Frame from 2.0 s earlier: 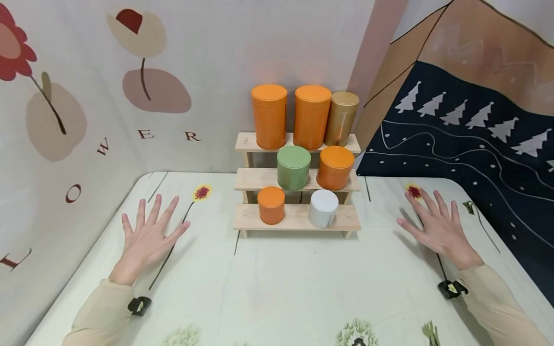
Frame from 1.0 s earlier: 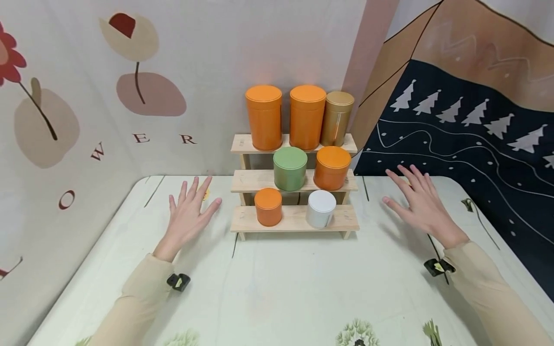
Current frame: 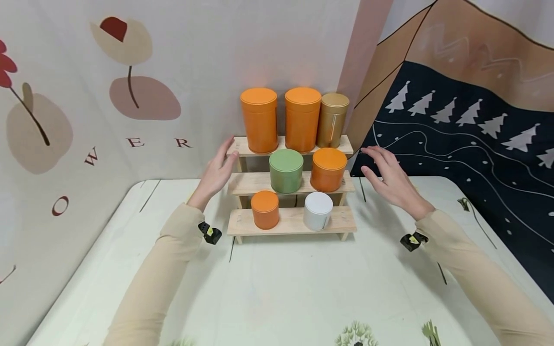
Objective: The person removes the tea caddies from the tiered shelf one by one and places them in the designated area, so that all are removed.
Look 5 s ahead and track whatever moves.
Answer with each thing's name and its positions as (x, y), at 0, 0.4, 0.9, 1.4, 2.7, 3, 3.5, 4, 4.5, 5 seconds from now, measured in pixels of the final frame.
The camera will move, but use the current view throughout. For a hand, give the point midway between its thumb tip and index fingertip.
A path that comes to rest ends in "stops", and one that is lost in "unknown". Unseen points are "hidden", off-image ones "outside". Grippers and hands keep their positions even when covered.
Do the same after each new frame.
gold tea caddy: (332, 120) (332, 120) (332, 120) (332, 120) (343, 121) (357, 120) (378, 125) (382, 145) (378, 164) (373, 181)
right hand: (356, 159) (353, 148) (349, 124) (340, 100) (344, 103) (358, 100) (381, 109) (386, 128) (381, 149) (376, 168)

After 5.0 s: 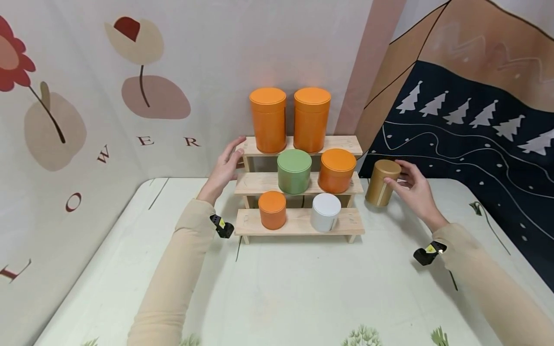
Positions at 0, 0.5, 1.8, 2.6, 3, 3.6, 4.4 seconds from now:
gold tea caddy: (383, 183) (380, 193) stops
right hand: (385, 169) (385, 179) (386, 175) (378, 153) (364, 140) (345, 122) (318, 99)

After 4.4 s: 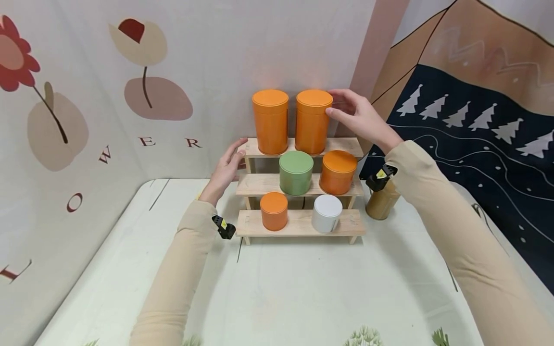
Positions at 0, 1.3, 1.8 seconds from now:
tall orange tea caddy: (313, 122) (320, 118) (337, 118)
right hand: (320, 101) (319, 100) (337, 100)

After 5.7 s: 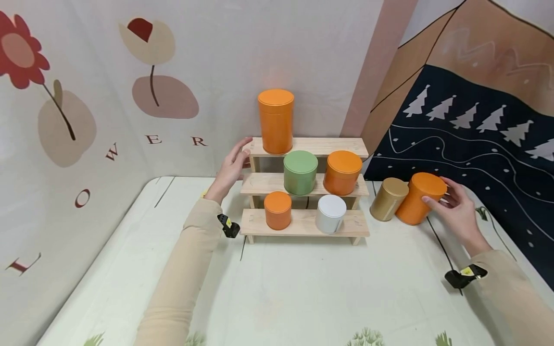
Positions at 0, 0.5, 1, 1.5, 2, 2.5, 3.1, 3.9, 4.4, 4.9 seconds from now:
right hand: (429, 186) (426, 188) (426, 188) (425, 176) (416, 166) (401, 157) (375, 144) (350, 129) (328, 120) (300, 107)

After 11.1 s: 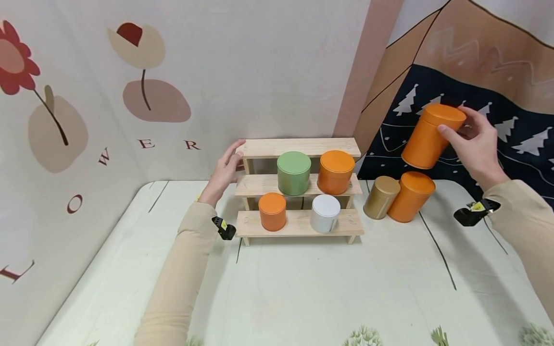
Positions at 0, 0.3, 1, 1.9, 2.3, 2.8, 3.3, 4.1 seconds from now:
tall orange tea caddy: (432, 136) (442, 140) (453, 151) (456, 170) (452, 182) (443, 194) stops
right hand: (444, 117) (455, 121) (469, 135) (469, 155) (461, 168) (453, 181) (450, 185) (452, 186)

